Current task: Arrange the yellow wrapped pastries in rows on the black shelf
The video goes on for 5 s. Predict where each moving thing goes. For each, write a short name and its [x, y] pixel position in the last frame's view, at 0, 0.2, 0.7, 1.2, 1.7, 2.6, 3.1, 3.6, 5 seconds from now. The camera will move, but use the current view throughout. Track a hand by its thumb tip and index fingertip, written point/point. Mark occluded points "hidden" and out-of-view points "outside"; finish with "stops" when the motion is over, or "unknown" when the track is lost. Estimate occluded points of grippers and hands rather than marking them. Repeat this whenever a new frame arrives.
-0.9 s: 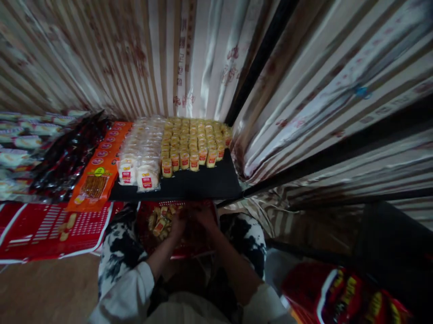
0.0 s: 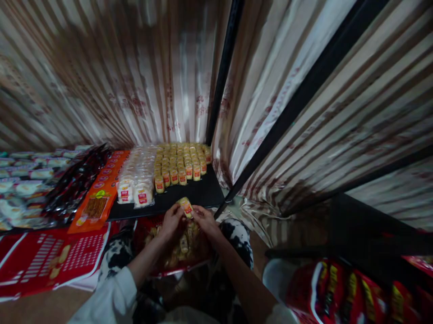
yellow wrapped pastry: [187, 208] [192, 201] [203, 162] [212, 156] [211, 158] stops
left hand: [186, 206]/[186, 208] [192, 198]/[189, 194] [200, 159]/[198, 155] [212, 154]/[211, 150] [210, 157]/[208, 154] [211, 157]/[211, 152] [201, 181]/[207, 179] [199, 191]/[203, 185] unknown
right hand: [190, 211]/[189, 208] [194, 204]/[193, 203] [206, 180]/[208, 170] [204, 180]/[203, 171] [209, 174]/[210, 164] [207, 173]/[208, 164] [205, 171]/[207, 166] [204, 169]/[207, 164] [180, 232]/[176, 230]

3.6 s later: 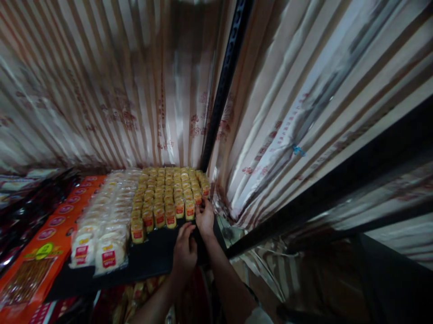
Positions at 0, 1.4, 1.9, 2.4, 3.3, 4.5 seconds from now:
right hand: [198, 203]/[200, 196] [163, 299]/[157, 294] [164, 296]/[160, 283] [167, 285]/[163, 277] [196, 266]/[196, 252] [206, 215]/[207, 201]

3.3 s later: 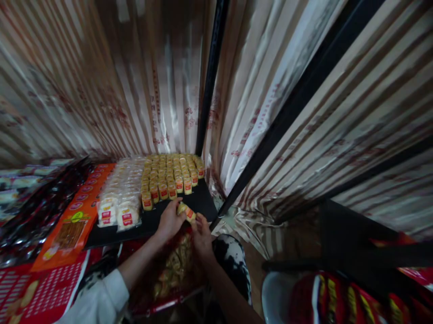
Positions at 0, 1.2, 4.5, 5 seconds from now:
yellow wrapped pastry: [187, 212] hidden [202, 174] [202, 174]
yellow wrapped pastry: hidden hidden [155, 253] [179, 224]
left hand: [183, 212]/[183, 200] [206, 169]/[206, 171] [154, 257]/[151, 249] [175, 225]/[172, 217]
right hand: [194, 221]/[195, 214] [202, 190]/[203, 179] [167, 244]/[165, 245] [189, 228]/[186, 226]

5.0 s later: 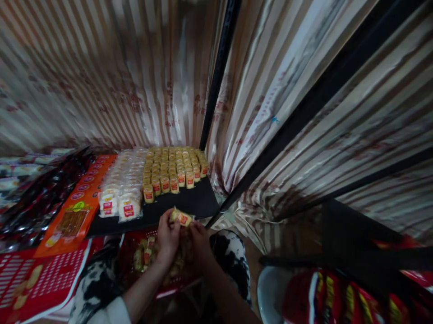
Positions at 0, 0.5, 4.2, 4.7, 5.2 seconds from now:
yellow wrapped pastry: [181, 218] [204, 177] [206, 174] stops
yellow wrapped pastry: hidden hidden [165, 236] [182, 217] [198, 183]
left hand: [177, 218]/[174, 210] [202, 180]/[204, 171] [163, 237]/[165, 236] [181, 212]/[178, 210] [197, 184]/[197, 176]
right hand: [191, 221]/[188, 219] [210, 202]/[210, 192] [177, 234]/[174, 230] [190, 219]/[187, 220] [204, 199]/[207, 190]

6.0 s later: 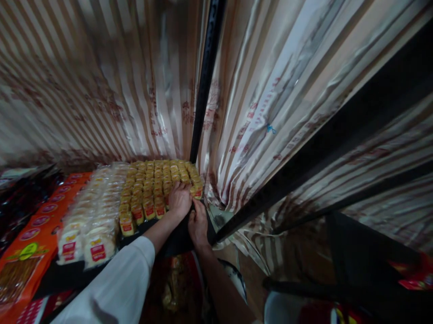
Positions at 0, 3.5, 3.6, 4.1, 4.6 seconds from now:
yellow wrapped pastry: [196, 192] [189, 198] [189, 198] [189, 198] hidden
yellow wrapped pastry: hidden [163, 268] [170, 260] [187, 226] [198, 196]
left hand: [190, 194]/[192, 187] [152, 294]/[149, 279] [164, 289]/[163, 276] [184, 239]/[185, 220] [196, 203]/[197, 191]

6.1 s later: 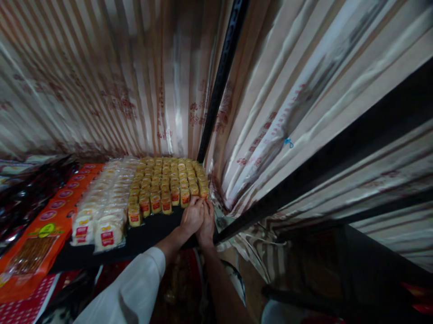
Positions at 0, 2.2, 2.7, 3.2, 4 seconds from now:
yellow wrapped pastry: hidden hidden [135, 285] [151, 266] [193, 201]

